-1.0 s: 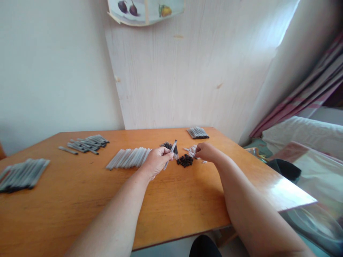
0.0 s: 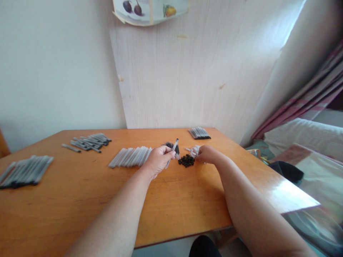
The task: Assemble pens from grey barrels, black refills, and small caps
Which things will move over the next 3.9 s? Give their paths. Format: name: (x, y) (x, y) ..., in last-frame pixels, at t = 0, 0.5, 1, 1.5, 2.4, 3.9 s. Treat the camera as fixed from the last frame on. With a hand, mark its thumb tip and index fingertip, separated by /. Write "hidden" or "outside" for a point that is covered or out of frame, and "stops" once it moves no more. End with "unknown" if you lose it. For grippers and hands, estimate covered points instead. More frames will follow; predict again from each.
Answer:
grey pen with black tip: (172, 153) (170, 150) (161, 144) (159, 143) stops
small translucent white cap: hidden (199, 152) (182, 147) (174, 158) (171, 154) (171, 151)
left hand: (175, 153)/(175, 156) (174, 150)/(173, 153) (165, 142)/(163, 144) (160, 140)/(158, 141) (163, 141)/(160, 144) (162, 143)/(160, 146)
right hand: (196, 159)/(201, 161) (198, 153)/(203, 156) (184, 149)/(184, 151) (176, 158)/(176, 160) (172, 156)/(174, 156) (173, 154)/(173, 155)

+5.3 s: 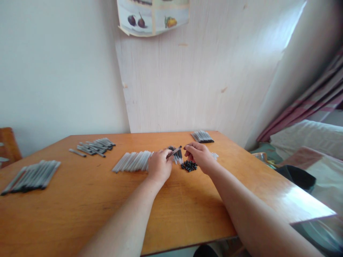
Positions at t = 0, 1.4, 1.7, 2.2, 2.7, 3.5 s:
grey pen with black tip: (171, 153) (207, 131) (201, 132) stops
right hand: (186, 147)/(185, 151) (212, 134)/(213, 137) (208, 135)/(208, 138) (203, 136)/(204, 138) (200, 136)/(201, 138) (200, 141)/(201, 142)

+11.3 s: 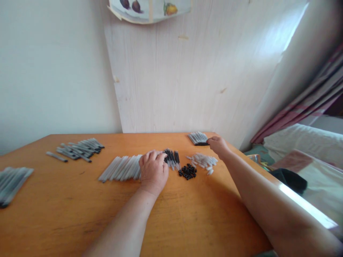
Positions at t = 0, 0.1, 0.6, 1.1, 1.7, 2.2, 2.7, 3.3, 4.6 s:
grey pen barrel: hidden hidden (148, 170) (150, 170) (160, 167) (159, 154) (151, 150) (152, 150) (148, 150)
left hand: (163, 163)/(167, 157) (161, 162)/(165, 155) (128, 148)/(129, 141) (129, 148)/(130, 142) (141, 151)/(144, 145) (161, 160)/(164, 158) (156, 156)/(157, 154) (158, 156)/(158, 154) (152, 155)/(154, 153)
right hand: (207, 142)/(206, 145) (206, 143)/(205, 145) (175, 164)/(174, 166) (156, 179)/(153, 176) (164, 174)/(169, 175) (175, 155)/(176, 163) (173, 163)/(177, 163) (177, 161)/(179, 162) (190, 155)/(192, 151)

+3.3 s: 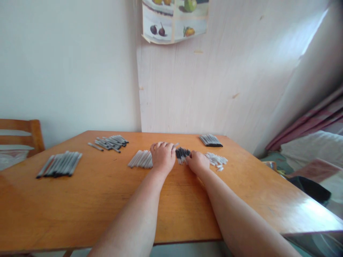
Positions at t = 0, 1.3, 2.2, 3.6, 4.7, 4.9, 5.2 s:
grey pen barrel: (170, 145) (166, 145) (180, 156) (177, 153) (186, 154) (190, 156) (192, 157)
black ink refill: (190, 155) (189, 147) (185, 151) hidden hidden hidden hidden
small black tip cap: hidden hidden hidden (203, 161) (202, 152) stops
left hand: (175, 150)/(175, 149) (170, 149)/(171, 148) (186, 156)/(187, 155) (181, 150)/(181, 148) (191, 157)/(192, 154) (195, 161)/(196, 158) (196, 163)/(198, 161)
right hand: (190, 157)/(191, 158) (203, 149)/(205, 146) (203, 140)/(203, 144) (206, 164)/(204, 163) (204, 152)/(205, 152) (205, 151)/(206, 150) (204, 152)/(203, 150)

